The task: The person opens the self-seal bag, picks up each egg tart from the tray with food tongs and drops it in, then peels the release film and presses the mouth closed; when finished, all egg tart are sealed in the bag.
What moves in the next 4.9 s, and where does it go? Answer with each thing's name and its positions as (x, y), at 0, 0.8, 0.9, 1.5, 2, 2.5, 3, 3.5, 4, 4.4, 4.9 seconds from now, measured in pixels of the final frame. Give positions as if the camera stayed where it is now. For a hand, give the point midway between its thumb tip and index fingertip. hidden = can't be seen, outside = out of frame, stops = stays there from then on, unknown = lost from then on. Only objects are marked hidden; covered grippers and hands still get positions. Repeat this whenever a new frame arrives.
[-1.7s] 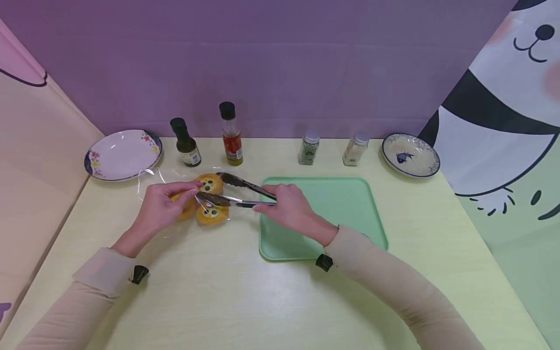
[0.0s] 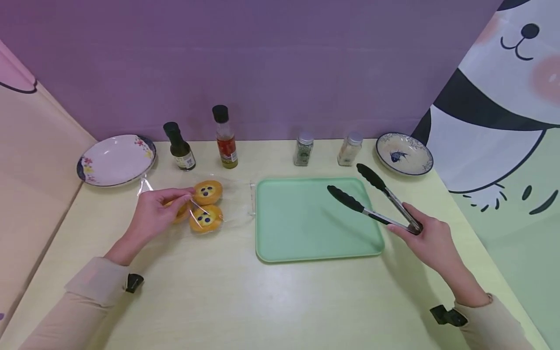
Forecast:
black and steel food tongs: (374, 202) (427, 219) (426, 219) (418, 222) (420, 234) stops
right hand: (385, 214) (428, 230) (427, 229) (408, 234) (357, 197) (290, 201) (247, 216) (222, 225) (218, 221) (217, 222) (219, 228)

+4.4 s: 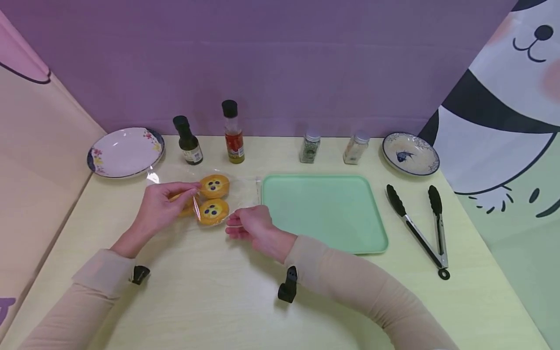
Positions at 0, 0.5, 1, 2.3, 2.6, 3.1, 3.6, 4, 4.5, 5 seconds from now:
clear plastic self-seal bag: (207, 198) (212, 200) (217, 201) (214, 198) (211, 195) (214, 190) (212, 183) (211, 192) stops
egg tart with blueberries: (214, 186) (214, 186) (214, 186) (210, 187) (203, 188) (195, 192) (200, 202) (199, 211) stops
left hand: (192, 190) (200, 181) (227, 166) (214, 158) (195, 150) (169, 148) (143, 160) (138, 172) (140, 167) (142, 165)
right hand: (224, 216) (226, 223) (227, 224) (239, 221) (248, 208) (255, 181) (254, 164) (251, 168) (248, 162) (249, 158)

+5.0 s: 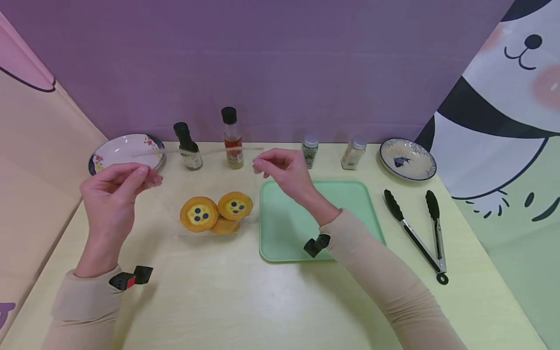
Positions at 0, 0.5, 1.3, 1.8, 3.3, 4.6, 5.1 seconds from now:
thin translucent release film strip: (203, 151) (202, 144) (213, 152) (220, 155) (220, 150) stops
left hand: (143, 169) (145, 166) (152, 166) (157, 166) (153, 164) stops
right hand: (248, 162) (248, 160) (175, 171) (156, 163) (146, 157) (147, 159) (155, 155)

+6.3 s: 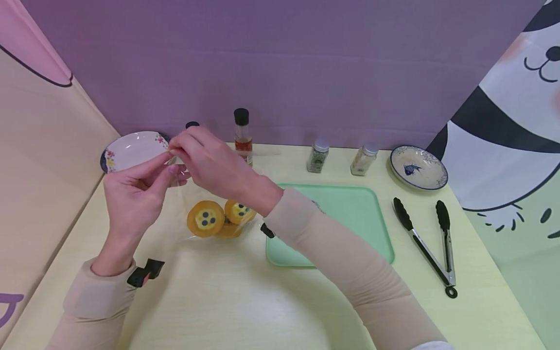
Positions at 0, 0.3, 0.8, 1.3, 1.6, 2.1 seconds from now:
thin translucent release film strip: (229, 153) (229, 152) (232, 152) (229, 152) (205, 133) (263, 118)
right hand: (169, 154) (166, 158) (166, 155) (169, 140) (194, 114) (273, 95)

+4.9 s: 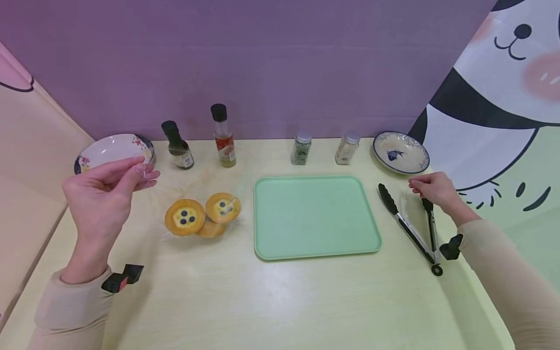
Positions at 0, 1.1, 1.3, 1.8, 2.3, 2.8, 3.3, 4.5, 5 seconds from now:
left hand: (139, 165) (135, 166) (136, 166) (138, 166) (133, 167) (122, 166) (125, 162) (124, 163) (135, 170)
right hand: (398, 183) (321, 157) (294, 164) (247, 171) (244, 167) (236, 168) (238, 167) (232, 166) (202, 172)

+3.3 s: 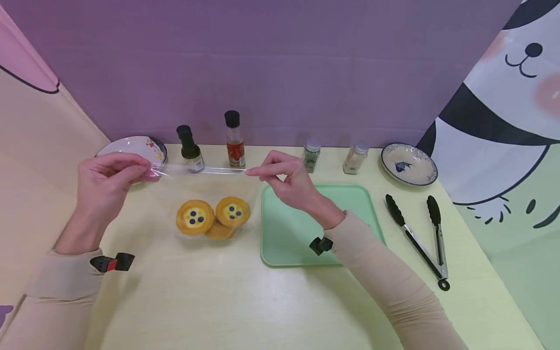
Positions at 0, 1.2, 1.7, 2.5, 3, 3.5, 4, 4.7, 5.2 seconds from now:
clear plastic self-seal bag: (208, 200) (206, 200) (209, 203) (209, 204) (208, 206) (208, 206) (204, 212) (202, 239) (205, 229)
egg tart with blueberries: (195, 217) (192, 216) (194, 217) (194, 217) (196, 219) (196, 219) (192, 224) (178, 262) (186, 244)
left hand: (143, 163) (142, 164) (153, 171) (152, 175) (145, 177) (140, 176) (133, 186) (146, 189) (166, 181)
right hand: (250, 172) (244, 171) (215, 176) (178, 187) (212, 186) (234, 183) (238, 188) (234, 193) (237, 181)

